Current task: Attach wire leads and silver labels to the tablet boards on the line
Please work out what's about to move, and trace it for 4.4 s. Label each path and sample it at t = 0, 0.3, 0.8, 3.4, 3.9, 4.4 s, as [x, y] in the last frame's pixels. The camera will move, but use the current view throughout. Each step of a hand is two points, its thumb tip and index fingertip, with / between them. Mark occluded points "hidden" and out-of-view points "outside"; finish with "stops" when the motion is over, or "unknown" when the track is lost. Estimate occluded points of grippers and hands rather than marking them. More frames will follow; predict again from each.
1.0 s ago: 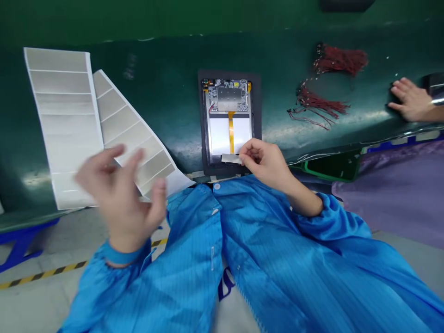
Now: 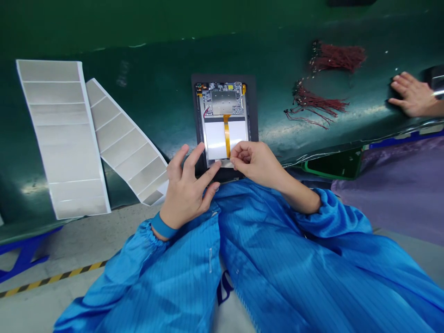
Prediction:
right hand: [232, 161]/[233, 164] [232, 161]/[233, 164] [235, 163]/[228, 152] [157, 46]/[138, 28] [156, 55]/[146, 41] [158, 55]/[152, 52]

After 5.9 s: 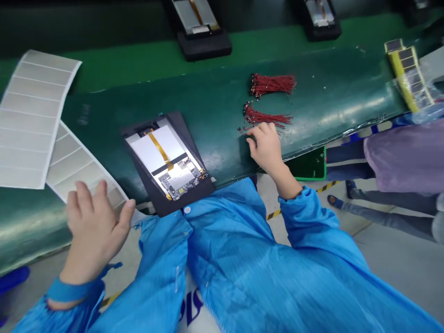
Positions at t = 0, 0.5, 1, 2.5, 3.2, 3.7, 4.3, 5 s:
open tablet on black foam pad: [169, 161] [169, 161] [169, 161] [166, 151] [165, 156] stops
thin red and black wire lead: hidden [241, 132] [203, 166] [159, 108] [193, 183] [191, 183] [191, 182] hidden
right hand: [251, 139]/[248, 139] [246, 133]/[242, 138] [212, 171]/[209, 174] [165, 108]/[166, 113] [197, 183]/[199, 187] [198, 185]/[199, 188] [198, 186]/[199, 188] [196, 144]/[193, 143]

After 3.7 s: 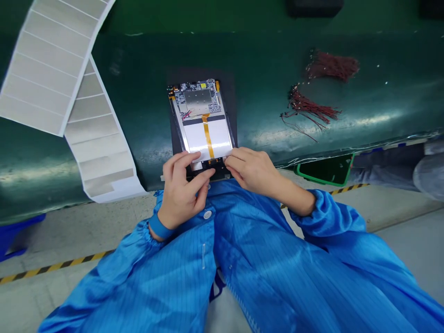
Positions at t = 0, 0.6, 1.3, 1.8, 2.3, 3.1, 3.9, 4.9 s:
partly peeled silver label sheet: [99, 137] [99, 137] [99, 137] [94, 143] [92, 148] [92, 136] [84, 143] [84, 143]
silver label strip: hidden hidden hidden hidden [92, 190] [84, 178] [204, 166] [204, 166]
left hand: [204, 181]/[214, 171] [211, 179]/[225, 170] [170, 194]/[148, 168] [141, 213]/[101, 192] [87, 205]/[48, 180] [84, 181]/[94, 182] [127, 189]/[87, 160] [198, 185]/[202, 166]
right hand: [230, 165]/[228, 169] [229, 167]/[228, 169] [239, 120]/[236, 117] [119, 201]/[120, 188] [101, 195]/[99, 158] [98, 171]/[110, 174] [212, 163]/[216, 165] [216, 164]/[217, 167]

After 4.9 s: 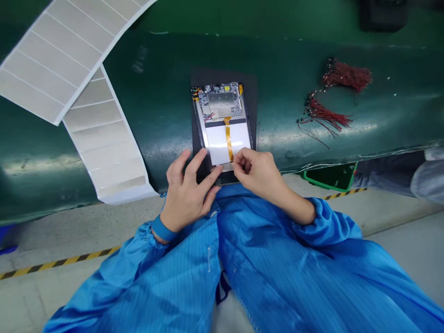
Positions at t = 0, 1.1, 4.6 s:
partly peeled silver label sheet: [105, 139] [105, 139] [138, 123]
long silver label sheets: [66, 49] [66, 49] outside
silver label strip: [225, 167] [227, 163] [266, 16]
left hand: [216, 187]/[223, 167] [235, 185]/[241, 162] [2, 164]/outside
right hand: [236, 166]/[237, 169] [246, 159]/[240, 157] [167, 170]/[155, 163]

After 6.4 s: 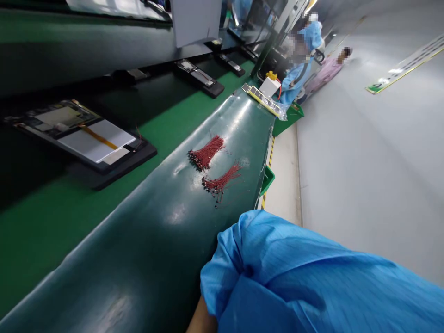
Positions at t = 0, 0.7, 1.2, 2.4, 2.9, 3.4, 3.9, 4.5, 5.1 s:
open tablet on black foam pad: hidden hidden outside [181, 323] stops
thin red and black wire lead: hidden hidden hidden [224, 220] [246, 306] [229, 314] [224, 305] [225, 300] [211, 276]

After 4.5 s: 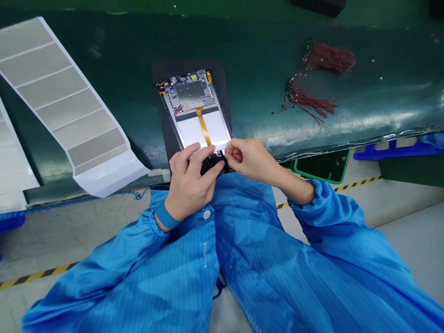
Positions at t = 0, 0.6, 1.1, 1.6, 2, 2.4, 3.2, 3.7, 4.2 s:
partly peeled silver label sheet: [69, 106] [69, 106] [53, 117] outside outside [28, 153] [23, 122] [67, 107] [51, 102]
silver label strip: hidden hidden hidden hidden hidden [83, 183] [84, 158] [207, 135] [217, 142]
small silver label piece: hidden hidden hidden hidden hidden hidden hidden [198, 145] [205, 155]
thin red and black wire lead: [223, 154] [228, 134] hidden hidden hidden hidden hidden hidden hidden
left hand: [212, 174]/[223, 164] [222, 176]/[228, 165] [133, 194]/[117, 170] unknown
right hand: [229, 157]/[230, 160] [228, 135]/[227, 129] [217, 124]/[215, 127] [122, 183]/[106, 167] [108, 186]/[109, 168] [114, 173]/[118, 171] [108, 156]/[120, 158] [207, 115]/[215, 122] [226, 133]/[236, 135]

